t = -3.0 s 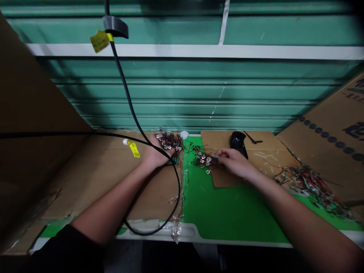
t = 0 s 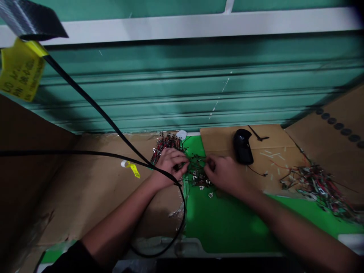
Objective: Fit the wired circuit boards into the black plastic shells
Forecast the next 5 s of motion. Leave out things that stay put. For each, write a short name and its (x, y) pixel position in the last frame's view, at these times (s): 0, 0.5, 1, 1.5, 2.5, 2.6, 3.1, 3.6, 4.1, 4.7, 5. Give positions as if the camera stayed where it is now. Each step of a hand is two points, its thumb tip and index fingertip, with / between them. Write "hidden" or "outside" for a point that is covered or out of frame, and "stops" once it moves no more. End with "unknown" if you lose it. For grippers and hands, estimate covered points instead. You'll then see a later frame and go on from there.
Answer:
strip of wired circuit boards: (200, 176) (202, 182) (210, 185) (212, 174) (209, 144) (210, 144) (208, 146) (209, 151) (208, 154) (206, 154) (206, 152)
left hand: (188, 163)/(189, 164) (186, 157)/(186, 158) (179, 152)/(179, 153) (169, 153)/(172, 151) (189, 260)/(189, 245) (200, 244)/(197, 233) (215, 164)/(206, 160) (215, 161)/(207, 162) (220, 168)/(205, 166) (218, 166)/(202, 166) (217, 163)/(202, 165)
right hand: (206, 164)/(205, 167) (205, 173)/(200, 174) (224, 195)/(214, 180) (225, 180)/(218, 174) (213, 166)/(215, 156) (212, 166)/(215, 157) (205, 166)/(212, 158) (211, 159)/(214, 162) stops

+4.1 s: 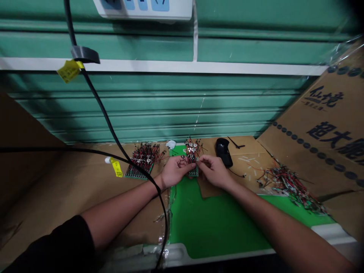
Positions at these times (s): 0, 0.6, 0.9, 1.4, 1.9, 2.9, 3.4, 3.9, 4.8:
strip of wired circuit boards: (192, 157) (191, 156) (191, 155) (191, 154) (192, 155) (190, 154) (188, 154) stops
left hand: (201, 165)/(190, 168) (199, 163)/(187, 168) (199, 163)/(188, 168) (198, 161)/(190, 166) (198, 160)/(189, 168) (198, 160)/(189, 164) stops

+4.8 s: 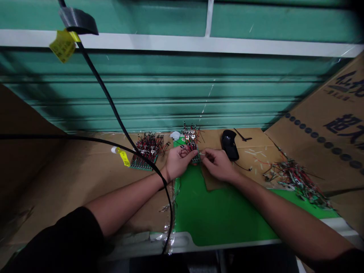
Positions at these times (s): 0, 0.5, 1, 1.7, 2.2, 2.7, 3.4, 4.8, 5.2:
strip of wired circuit boards: (191, 144) (191, 145) (195, 145) (198, 145) (200, 148) (200, 149) (202, 147) (201, 146) (197, 146)
left hand: (201, 152)/(190, 156) (202, 151)/(189, 155) (204, 153)/(193, 156) (203, 154)/(199, 153) (204, 158)/(203, 156) (204, 157)/(199, 160) (202, 154)/(200, 156) (198, 154)/(196, 153) (195, 152)/(195, 149)
right hand: (201, 157)/(202, 163) (215, 154)/(216, 161) (267, 144)/(276, 151) (235, 140)/(235, 143) (200, 154)/(198, 156) (200, 154)/(205, 164) (200, 154)/(201, 154) (208, 158)/(209, 158) (214, 154)/(213, 160)

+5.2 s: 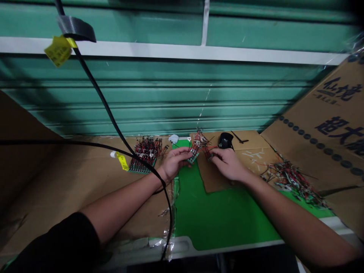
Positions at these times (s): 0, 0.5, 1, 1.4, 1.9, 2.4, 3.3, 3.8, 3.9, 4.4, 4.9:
strip of wired circuit boards: (195, 149) (190, 147) (191, 154) (191, 150) (189, 153) (192, 153) (192, 152) (191, 161) (191, 163) (193, 162) (193, 160)
small circuit board piece with red and black wires: (209, 152) (210, 149) (223, 133) (219, 137) (211, 147) (216, 145) (212, 149) (213, 148) (213, 147) (214, 149) (213, 152)
black plastic shell: (226, 141) (227, 143) (235, 141) stops
left hand: (193, 154)/(193, 152) (184, 155)/(187, 151) (181, 161)/(186, 157) (185, 158)/(188, 154) (184, 160)/(189, 155) (184, 160)/(189, 154) (185, 160)/(190, 154) (182, 162)/(188, 156) (182, 163)/(189, 158) (185, 161)/(190, 156) (186, 159)/(190, 153)
right hand: (213, 157)/(212, 162) (217, 153)/(217, 157) (225, 138)/(225, 138) (219, 143)/(221, 142) (212, 149)/(215, 149) (218, 143)/(221, 144) (213, 153)/(215, 152) (212, 150)/(217, 149) (213, 147)/(218, 147) (212, 149)/(219, 150) (210, 150)/(216, 151)

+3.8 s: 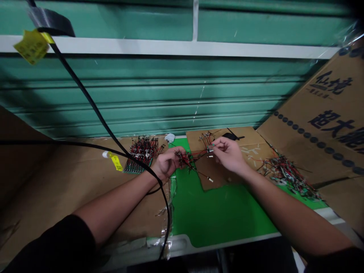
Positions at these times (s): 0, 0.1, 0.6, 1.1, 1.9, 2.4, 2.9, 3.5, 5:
strip of wired circuit boards: (187, 160) (187, 161) (189, 160) (189, 159) (189, 151) (188, 148) (188, 148) (188, 148) (192, 149)
small circuit board piece with red and black wires: (209, 146) (209, 145) (209, 147) (208, 150) (204, 157) (203, 159) stops
left hand: (177, 161)/(184, 155) (178, 162)/(185, 157) (181, 160)/(186, 155) (181, 157)/(185, 152) (184, 151)/(186, 151) (191, 156)/(185, 154) (192, 153)/(187, 155) (193, 153)/(188, 156) (189, 152)/(185, 153)
right hand: (208, 147)/(213, 147) (209, 144)/(214, 145) (207, 146)/(214, 148) (206, 148)/(212, 149) (207, 159)/(204, 155) (201, 165)/(198, 161) (201, 162)/(200, 160) (201, 163)/(201, 162) (200, 163)/(197, 160)

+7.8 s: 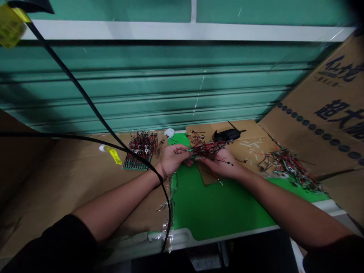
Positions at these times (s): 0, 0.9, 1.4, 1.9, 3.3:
strip of wired circuit boards: (197, 149) (172, 133) (193, 140) (192, 139) (192, 137)
small circuit board piece with red and black wires: (215, 149) (210, 146) (214, 141) hidden (216, 136)
left hand: (197, 154)/(190, 153) (180, 144)/(183, 141) (186, 148)/(186, 145) stops
right hand: (198, 158)/(193, 157) (208, 153)/(209, 153) (208, 149)/(206, 144) unknown

